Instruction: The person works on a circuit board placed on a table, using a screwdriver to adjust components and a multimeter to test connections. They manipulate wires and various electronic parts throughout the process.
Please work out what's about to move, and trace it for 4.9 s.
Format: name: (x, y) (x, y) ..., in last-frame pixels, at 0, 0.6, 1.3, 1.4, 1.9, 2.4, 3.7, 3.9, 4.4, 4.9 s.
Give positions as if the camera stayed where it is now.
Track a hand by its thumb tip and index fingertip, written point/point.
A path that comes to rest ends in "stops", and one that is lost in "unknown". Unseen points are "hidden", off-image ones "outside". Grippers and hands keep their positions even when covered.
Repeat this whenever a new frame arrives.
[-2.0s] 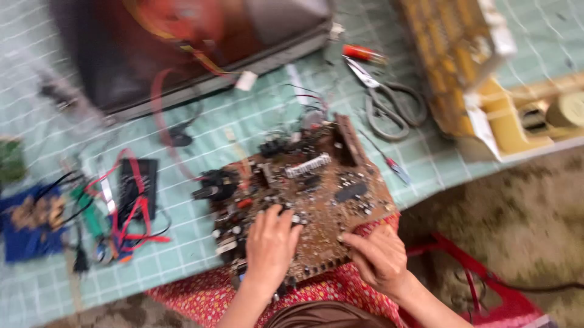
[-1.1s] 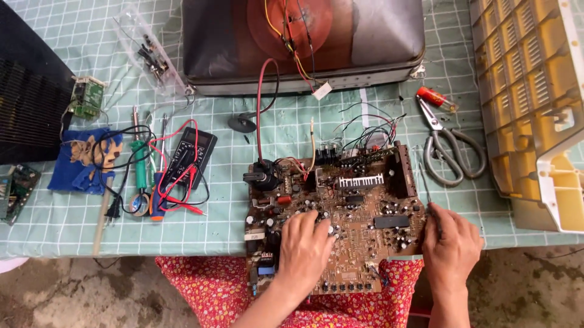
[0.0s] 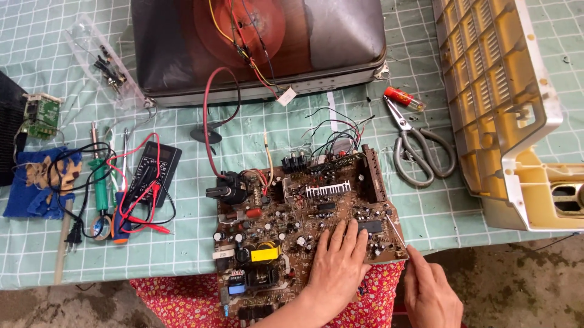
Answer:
small screwdriver with clear handle: (405, 246) (406, 246) (375, 255) (369, 261) (363, 261) (356, 254) (377, 274) (377, 278) (377, 298) (337, 318)
small brown circuit board on blue wires: (351, 291) (351, 291) (351, 291) (351, 291) (351, 291) (351, 291) (351, 291) (351, 291) (364, 286) (364, 282)
left hand: (369, 268)/(365, 230) (367, 266)/(364, 230) (357, 280)/(347, 245) (352, 282)/(342, 250) (345, 287)/(338, 256) (345, 286)/(338, 256) (343, 283)/(344, 256) (340, 283)/(341, 264) (353, 280)/(352, 277) (333, 299)/(352, 284)
right hand: (408, 266)/(412, 244) (414, 264)/(412, 248) (387, 268)/(384, 257) (380, 273)/(375, 262) (378, 275)/(373, 264) (366, 273)/(362, 255) (383, 294)/(378, 281) (388, 300)/(395, 279) (371, 289)/(388, 270) (355, 321)/(351, 310)

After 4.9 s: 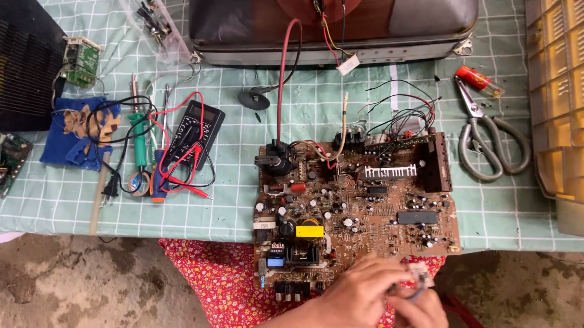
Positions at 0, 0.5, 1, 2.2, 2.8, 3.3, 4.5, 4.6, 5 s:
small screwdriver with clear handle: (384, 307) (338, 327) hidden (362, 227) (359, 225) (346, 214) (343, 212) (345, 214) (360, 214)
small brown circuit board on blue wires: (420, 274) (372, 289) (379, 287) hidden hidden (440, 286) hidden hidden hidden
left hand: (383, 287)/(410, 275) (338, 275)/(361, 267) (334, 293)/(340, 288) (346, 298)/(336, 266) (327, 243)/(324, 223) stops
right hand: (392, 310)/(388, 299) (347, 317)/(336, 299) (347, 321)/(357, 315) (367, 249)/(366, 227) (365, 239)/(361, 223) (349, 226)/(345, 212) (348, 221)/(345, 213) (352, 225)/(350, 215) (368, 230)/(363, 212)

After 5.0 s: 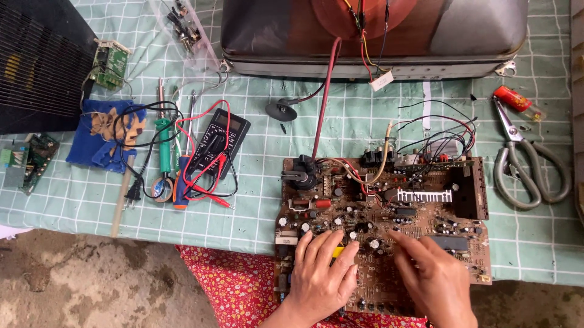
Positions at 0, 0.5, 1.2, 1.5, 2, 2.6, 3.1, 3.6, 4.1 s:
small screwdriver with clear handle: (389, 233) (377, 230) (398, 234) (402, 232) (418, 243) (466, 267) (450, 270) (440, 273) (442, 266)
left hand: (355, 263)/(354, 243) (354, 264)/(355, 243) (355, 263)/(355, 243) (354, 263)/(355, 243) (354, 263)/(355, 242) (354, 261)/(357, 242) (354, 262)/(356, 243) (364, 267)/(356, 242) (393, 233)/(401, 224)
right hand: (397, 251)/(392, 232) (386, 245)/(379, 228) (406, 251)/(404, 235) (404, 246)/(405, 235) (419, 259)/(420, 245) (463, 273)/(476, 275) (454, 273)/(451, 267) (439, 273)/(436, 269) (448, 275)/(443, 271)

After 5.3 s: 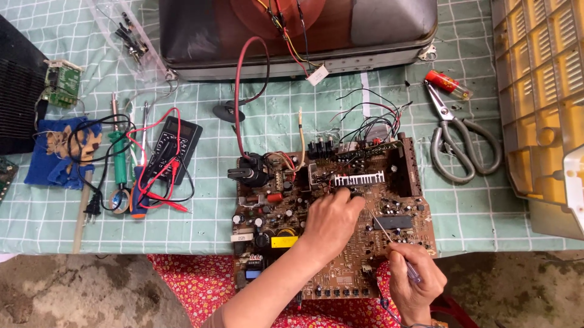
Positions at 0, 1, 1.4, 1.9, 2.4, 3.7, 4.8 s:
small screwdriver with clear handle: (392, 244) (386, 249) (390, 252) (388, 252) (379, 249) (381, 243) (380, 244)
left hand: (356, 206)/(356, 205) (347, 208)/(349, 206) (346, 213)/(346, 210) (333, 209)/(338, 218) (337, 213)/(343, 208) (331, 216)/(342, 211) (327, 214)/(339, 212)
right hand: (394, 250)/(391, 247) (387, 251)/(383, 247) (391, 256)/(387, 254) (389, 257)/(385, 253) (382, 253)/(378, 250) (390, 249)/(383, 247) (385, 249)/(378, 245)

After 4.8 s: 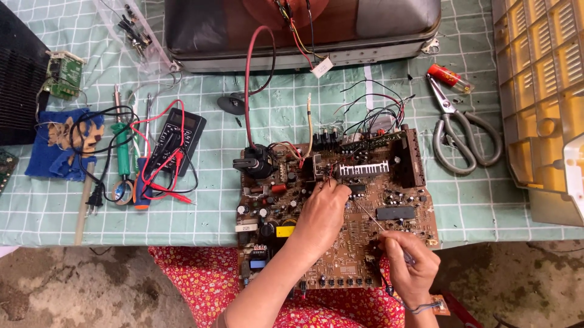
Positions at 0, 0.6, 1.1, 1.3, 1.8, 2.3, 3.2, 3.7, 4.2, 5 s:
small screwdriver with clear handle: (385, 233) (383, 219) (381, 208) (381, 207) (382, 209) (382, 209) (381, 212) (396, 214) (398, 213) (401, 217)
small brown circuit board on blue wires: (439, 304) (466, 321) (456, 292) (457, 288) (459, 288) (458, 290) (452, 293) (452, 296) (456, 293) (461, 289)
left hand: (332, 205)/(344, 203) (342, 201)/(346, 205) (335, 205)/(345, 204) (334, 205)/(345, 202) (334, 203)/(344, 205) (335, 204)/(343, 206) (335, 199)/(343, 204) (354, 202)/(348, 199) (345, 201)/(351, 194) (352, 215)/(349, 201)
right hand: (390, 238)/(383, 234) (390, 233)/(388, 218) (387, 213)/(385, 206) (386, 210)/(384, 205) (388, 210)/(385, 206) (390, 212)/(384, 209) (386, 216)/(384, 210) (401, 215)/(402, 212) (402, 216)/(403, 211) (405, 219)/(406, 214)

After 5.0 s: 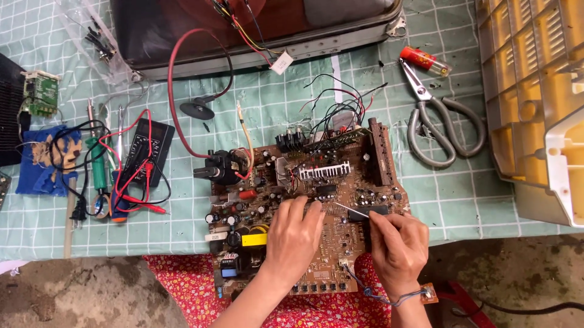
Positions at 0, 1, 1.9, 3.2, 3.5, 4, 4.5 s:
small screwdriver with clear handle: (368, 217) (354, 208) (349, 207) (357, 213) (352, 209) (349, 211) (348, 214)
small brown circuit board on blue wires: (428, 293) (422, 280) (420, 273) (424, 286) (415, 284) (416, 292) (422, 290)
left hand: (322, 215)/(317, 202) (312, 225)/(311, 197) (315, 226)/(314, 201) (315, 227)/(318, 203) (317, 226)/(319, 203) (316, 224)/(319, 200) (315, 220)/(316, 199)
right hand: (373, 218)/(373, 213) (355, 211)/(358, 205) (352, 206)/(356, 207) (358, 215)/(363, 211) (355, 210)/(359, 208) stops

